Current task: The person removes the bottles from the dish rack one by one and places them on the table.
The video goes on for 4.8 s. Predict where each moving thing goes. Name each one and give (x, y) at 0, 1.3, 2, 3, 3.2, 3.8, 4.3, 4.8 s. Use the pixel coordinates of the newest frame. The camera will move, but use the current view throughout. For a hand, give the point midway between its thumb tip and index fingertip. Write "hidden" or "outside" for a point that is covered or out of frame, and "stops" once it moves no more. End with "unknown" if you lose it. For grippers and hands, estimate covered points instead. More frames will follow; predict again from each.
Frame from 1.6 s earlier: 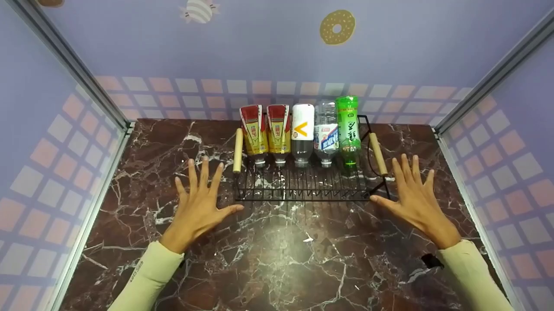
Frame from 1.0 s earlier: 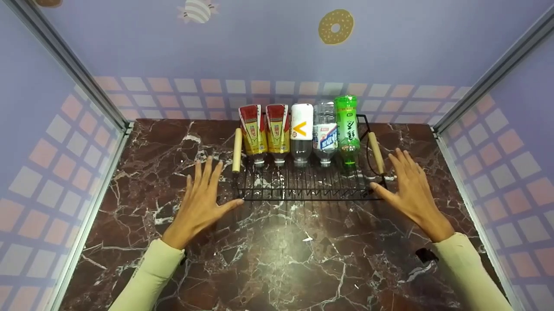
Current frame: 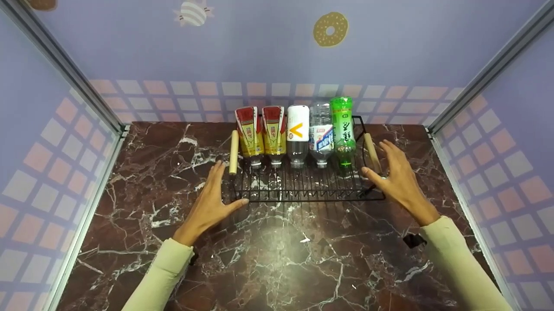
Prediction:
green tea bottle: (344, 133) (344, 133) (344, 133) (342, 132) (344, 131) (351, 121) (348, 132) (333, 146)
right hand: (369, 152) (353, 134) (341, 135) (339, 132) (340, 133) (350, 123) (349, 135) (337, 151)

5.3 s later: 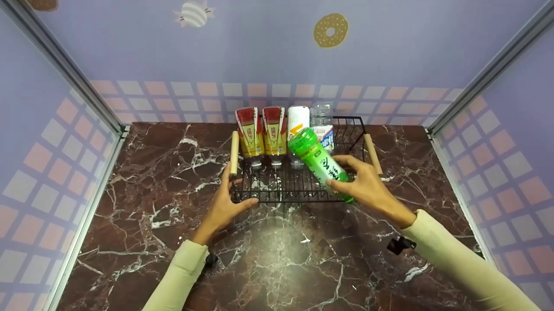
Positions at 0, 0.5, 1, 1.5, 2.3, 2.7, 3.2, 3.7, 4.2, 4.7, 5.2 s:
green tea bottle: (321, 164) (310, 175) (301, 187) (298, 193) (297, 194) (296, 195) (295, 198) (294, 203) (295, 210) stops
left hand: (240, 177) (240, 178) (238, 178) (238, 180) (255, 189) (266, 193) (273, 193) (284, 202) (288, 208) (289, 210) (285, 208)
right hand: (327, 169) (319, 180) (311, 192) (307, 197) (305, 196) (305, 197) (305, 198) (302, 201) (300, 207) (297, 209) (300, 204)

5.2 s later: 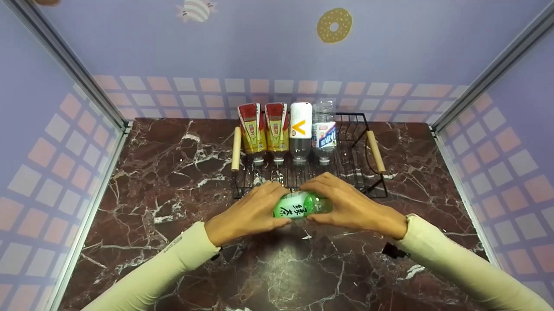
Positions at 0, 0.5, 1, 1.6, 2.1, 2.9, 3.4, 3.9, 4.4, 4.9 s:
green tea bottle: (293, 206) (282, 198) (259, 180) (218, 157) (206, 155) (203, 158) (206, 156) (206, 151) (206, 147) (208, 144)
left hand: (287, 204) (275, 199) (249, 182) (212, 163) (202, 159) (203, 160) (206, 157) (206, 151) (206, 146) (207, 144)
right hand: (302, 200) (308, 190) (317, 177) (324, 166) (330, 160) (337, 155) (338, 146) (337, 145) (339, 141) (341, 135)

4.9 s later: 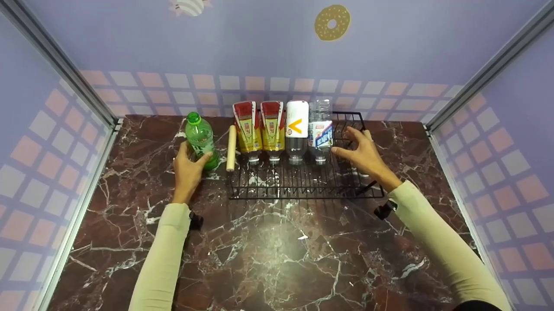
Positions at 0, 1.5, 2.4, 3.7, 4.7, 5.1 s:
left hand: (201, 143) (208, 168) (233, 178) (236, 174) stops
right hand: (337, 134) (331, 133) (328, 127) (322, 125) stops

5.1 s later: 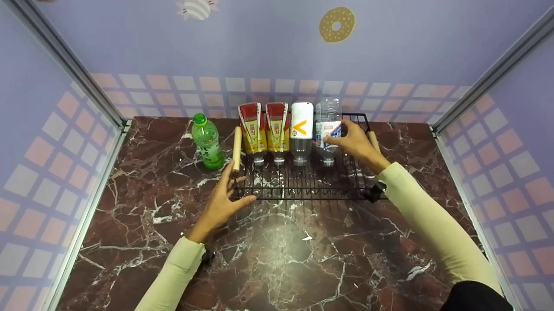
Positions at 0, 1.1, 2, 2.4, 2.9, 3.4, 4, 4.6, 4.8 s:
clear bottle with blue and white label: (328, 132) (338, 139) (341, 148) (339, 153) (337, 159) (332, 169) (323, 181) (321, 192) (321, 195)
right hand: (326, 128) (336, 137) (342, 144) (342, 152) (339, 160) (335, 169) (327, 182) (325, 192) (324, 194)

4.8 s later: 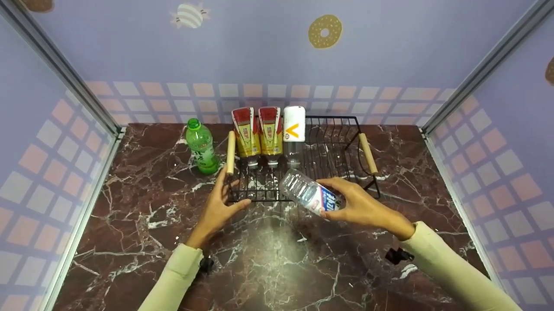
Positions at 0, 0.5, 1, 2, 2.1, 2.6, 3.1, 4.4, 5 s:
clear bottle with blue and white label: (313, 195) (312, 201) (309, 204) (310, 205) (310, 206) (310, 205) (310, 204) (307, 207) (306, 208)
left hand: (234, 179) (234, 179) (234, 180) (250, 188) (253, 189) (267, 194) (274, 197) (292, 203) (295, 204)
right hand: (316, 195) (314, 199) (312, 202) (312, 200) (311, 201) (311, 199) (311, 199) (308, 202) (308, 203)

